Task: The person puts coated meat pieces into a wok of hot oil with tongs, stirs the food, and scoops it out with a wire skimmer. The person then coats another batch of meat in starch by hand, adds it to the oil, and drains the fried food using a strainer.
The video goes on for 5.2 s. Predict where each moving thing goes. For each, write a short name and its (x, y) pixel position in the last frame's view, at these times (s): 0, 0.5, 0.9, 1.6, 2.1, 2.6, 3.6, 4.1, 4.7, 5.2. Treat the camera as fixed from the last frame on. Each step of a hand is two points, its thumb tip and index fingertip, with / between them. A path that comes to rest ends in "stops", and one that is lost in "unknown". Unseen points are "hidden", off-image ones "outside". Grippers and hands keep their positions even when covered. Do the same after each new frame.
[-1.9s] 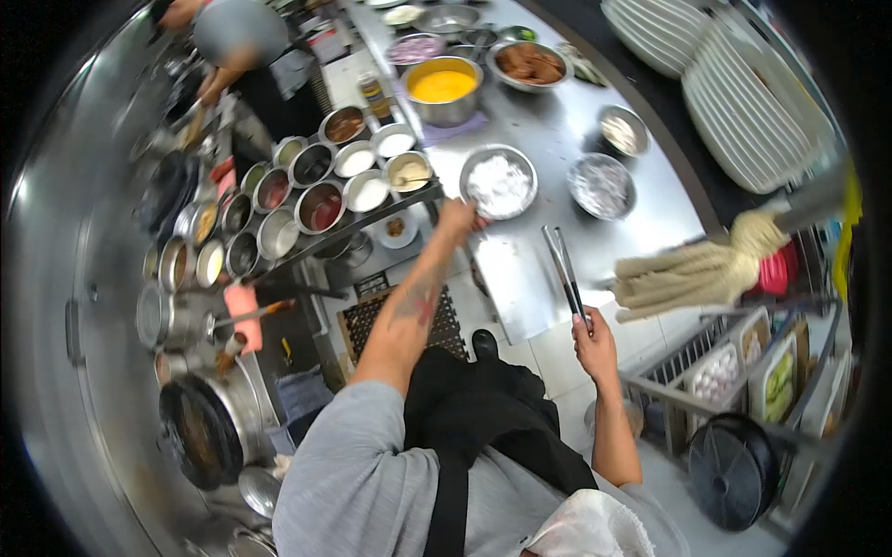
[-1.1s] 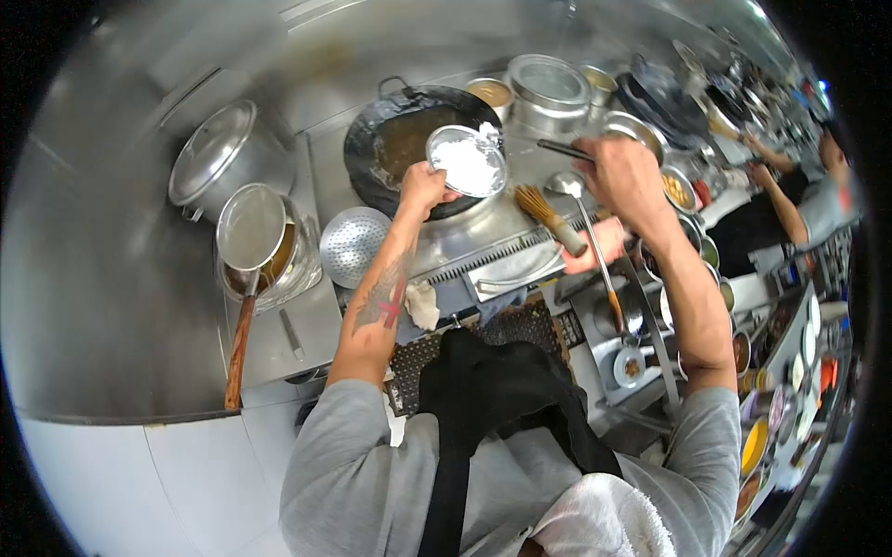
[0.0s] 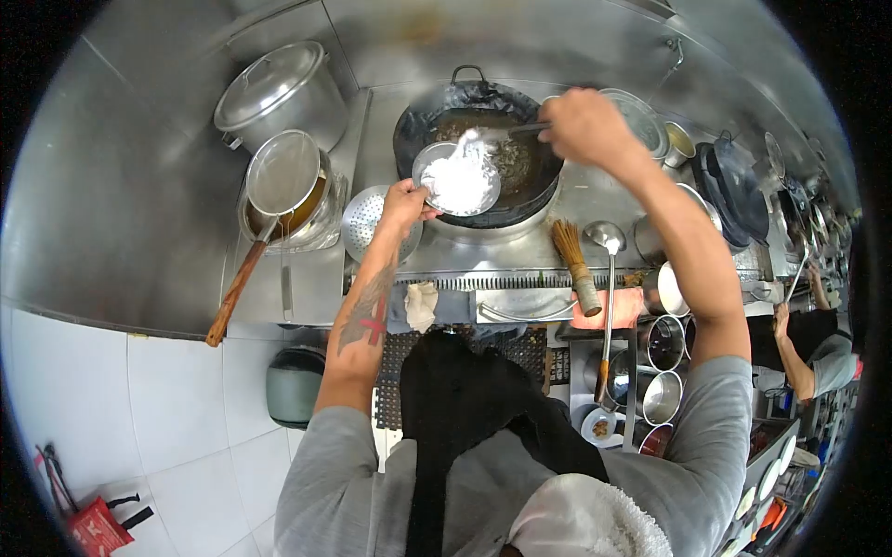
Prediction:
shallow steel bowl with white starch: (457, 178) (403, 184) (408, 176) (409, 176) (402, 183) (427, 171) (426, 165) (395, 160) (423, 161) (420, 165)
metal tongs with black grips: (519, 131) (500, 96) (483, 120) (452, 54) (463, 108) (454, 122) (461, 116) (495, 151) (459, 159) (502, 78)
left hand: (427, 188)/(431, 191) (382, 200)/(386, 202) (384, 189)/(387, 190) (389, 190)/(392, 190) (380, 198)/(381, 204) (408, 183)/(411, 186) (416, 180)/(417, 182) (387, 178)/(387, 182) (401, 176)/(397, 184) (409, 178)/(407, 185)
right hand: (553, 136)/(558, 123) (527, 100)/(533, 96) (512, 130)/(520, 122) (495, 67)/(502, 52) (484, 103)/(486, 98) (486, 129)/(502, 124) (485, 130)/(507, 124) (511, 156)/(521, 151) (494, 162)/(499, 153) (533, 84)/(537, 81)

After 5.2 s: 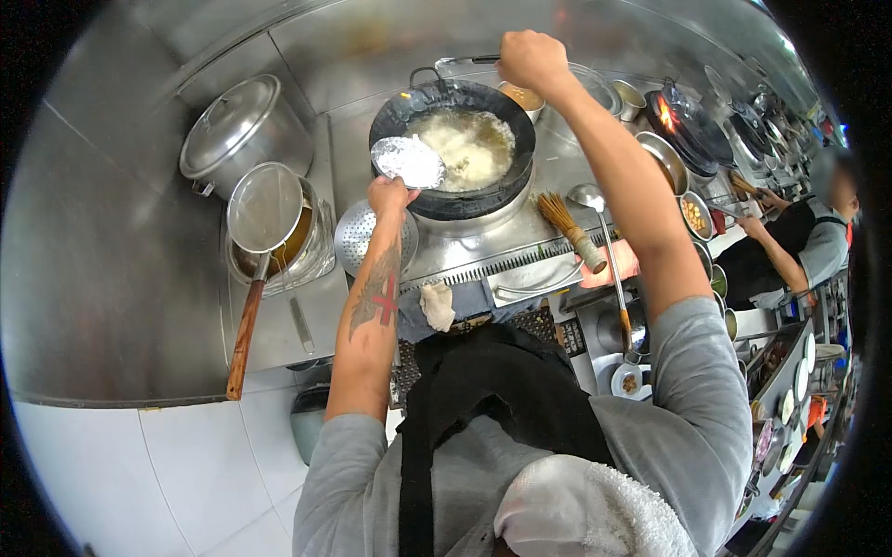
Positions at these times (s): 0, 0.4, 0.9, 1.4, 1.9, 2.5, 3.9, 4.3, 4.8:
shallow steel bowl with white starch: (408, 163) (412, 151) (409, 163) (414, 151) (430, 156) (437, 144) (458, 145) (409, 161) (445, 143)
metal tongs with black grips: (482, 60) (456, 128) (474, 52) (481, 90) (504, 80) (495, 102) (485, 139) (489, 91) (502, 132)
left hand: (399, 178)/(400, 186) (400, 169)/(400, 179) (404, 174)/(402, 182) (399, 165)/(396, 175) (420, 166)/(419, 172) (415, 153)/(412, 167) (440, 158)/(436, 167) (397, 174)/(395, 181) (417, 156)/(412, 166)
right hand: (512, 60)/(513, 58) (490, 123)/(490, 119) (509, 57)/(511, 55) (506, 95)/(507, 91) (534, 89)/(533, 89) (525, 102)/(526, 99) (514, 143)/(515, 143) (508, 88)/(508, 89) (535, 138)/(539, 130)

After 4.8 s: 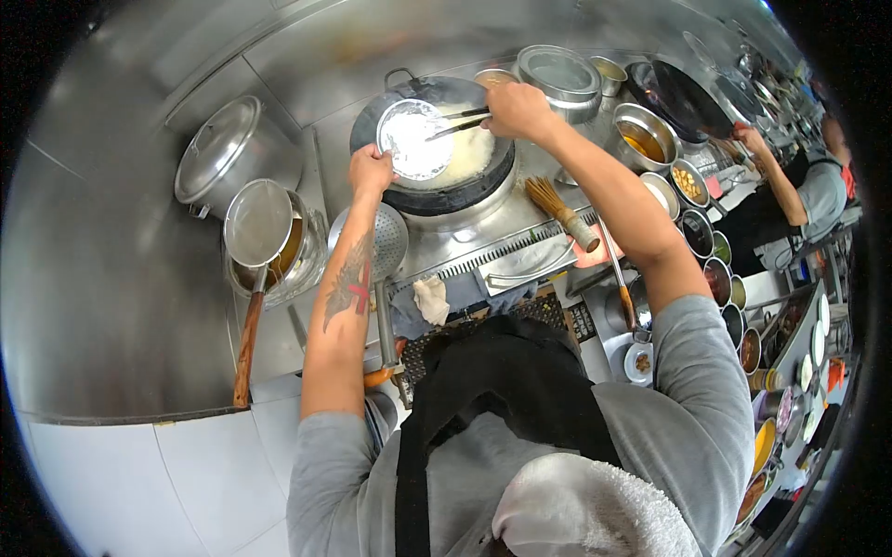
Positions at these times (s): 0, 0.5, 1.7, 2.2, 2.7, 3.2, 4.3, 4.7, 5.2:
shallow steel bowl with white starch: (414, 139) (388, 159) (414, 141) (334, 160) (365, 246) (369, 349) (296, 487) (310, 513) (315, 483)
metal tongs with black grips: (464, 120) (440, 105) (463, 124) (502, 95) (493, 190) (471, 177) (274, 438) (256, 350) (257, 394)
left hand: (388, 155)/(383, 165) (370, 170)/(370, 176) (386, 155)/(384, 164) (321, 191)/(319, 200) (350, 265)/(346, 279) (349, 376)/(347, 386) (293, 511)/(296, 515) (303, 537)/(305, 539) (305, 499)/(306, 507)
right hand: (497, 121)/(502, 112) (465, 99)/(468, 99) (479, 122)/(481, 125) (517, 122)/(527, 117) (516, 195)/(520, 193) (490, 173)/(498, 169) (315, 436)/(320, 438) (267, 357)/(277, 350) (420, 482)/(436, 468)

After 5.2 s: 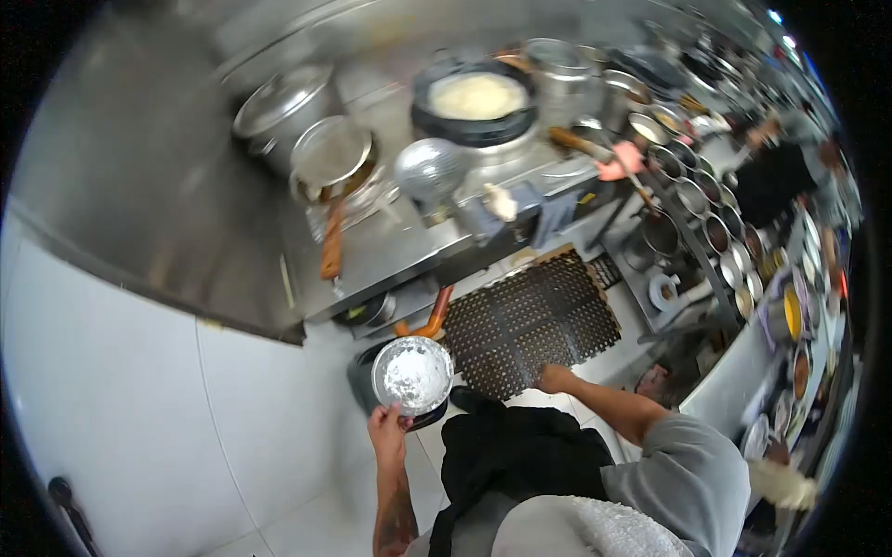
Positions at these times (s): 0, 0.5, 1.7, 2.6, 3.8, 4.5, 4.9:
shallow steel bowl with white starch: (413, 376) (688, 359) (764, 403) stops
wire mesh skimmer with metal handle: (333, 156) (333, 156) (333, 156) (333, 156) (333, 156) (333, 156) (405, 85)
left hand: (394, 407)/(394, 419) (671, 371)/(667, 371) (691, 458)/(676, 460) (467, 484)/(461, 485) (468, 449)/(457, 447) (394, 223)/(408, 229) (440, 160)/(446, 163)
right hand: (518, 381)/(529, 368) (635, 463)/(641, 456) (734, 468)/(731, 463) (691, 409)/(697, 409) (691, 407)/(694, 406) (678, 399)/(683, 400) (662, 379)/(669, 374)

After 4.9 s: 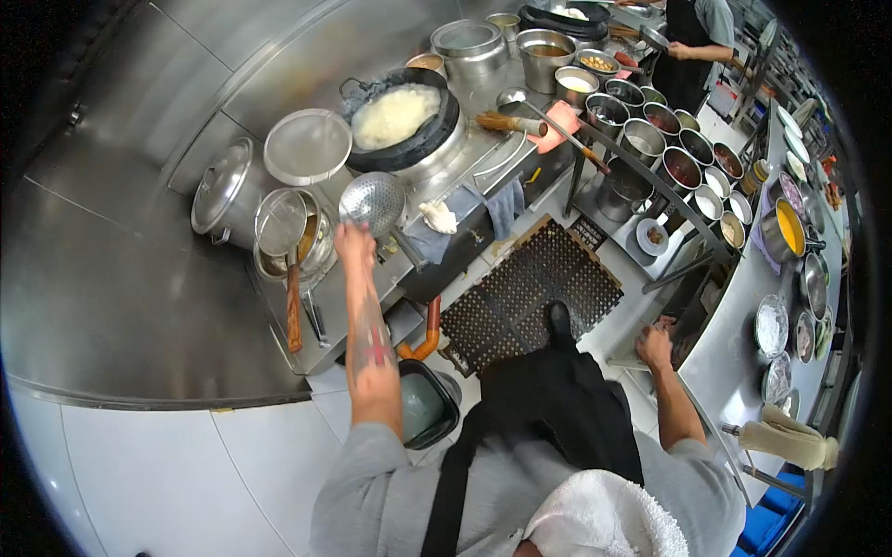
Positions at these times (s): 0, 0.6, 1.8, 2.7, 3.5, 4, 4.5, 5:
wire mesh skimmer with metal handle: (309, 150) (363, 64) (361, 90) (386, 101) (349, 128) (379, 104) (344, 100) (367, 122)
left hand: (348, 220)/(355, 219) (380, 118)/(378, 119) (341, 141)/(339, 143) (379, 128)/(377, 133) (351, 158)/(355, 162) (366, 146)/(370, 150) (342, 136)/(348, 141) (373, 149)/(375, 153)
right hand: (642, 338)/(649, 330) (655, 321)/(658, 314) (623, 372)/(626, 367) (636, 272)/(635, 270) (630, 259)/(630, 257) (636, 273)/(637, 270) (625, 264)/(624, 263) (637, 275)/(638, 273)

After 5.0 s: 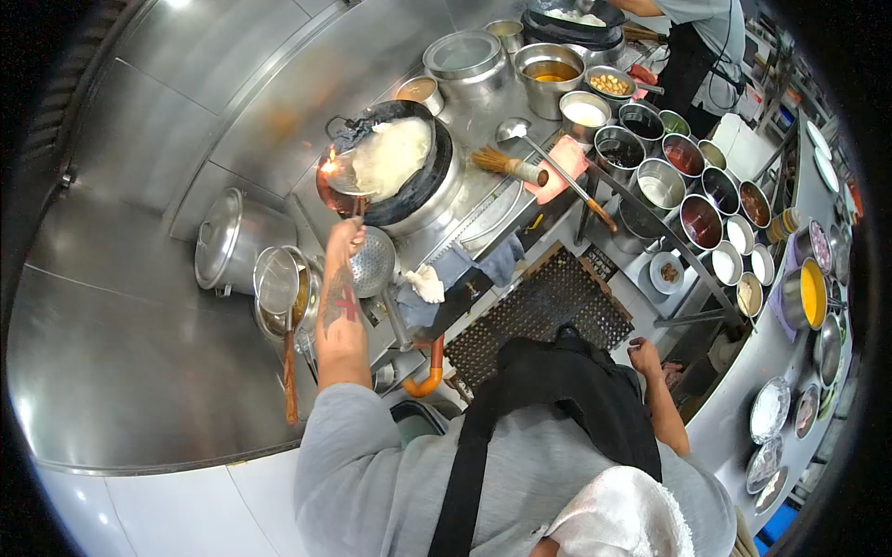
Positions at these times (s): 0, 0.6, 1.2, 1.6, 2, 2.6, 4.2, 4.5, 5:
wire mesh skimmer with metal handle: (350, 175) (336, 165) (313, 173) (311, 178) (320, 171) (415, 63) (394, 158) (387, 141) (379, 114)
left hand: (352, 219)/(354, 224) (333, 221)/(338, 221) (306, 240)/(309, 237) (327, 224)/(329, 226) (337, 226)/(341, 225) (403, 132)/(403, 135) (536, 451)/(537, 455) (489, 429)/(495, 428) (499, 428)/(504, 431)
right hand: (632, 350)/(634, 345) (626, 337)/(628, 337) (625, 346)/(626, 341) (618, 360)/(619, 356) (615, 350)/(617, 343) (623, 239)/(620, 238) (447, 146)/(449, 149) (457, 149)/(461, 151) (459, 121)/(454, 115)

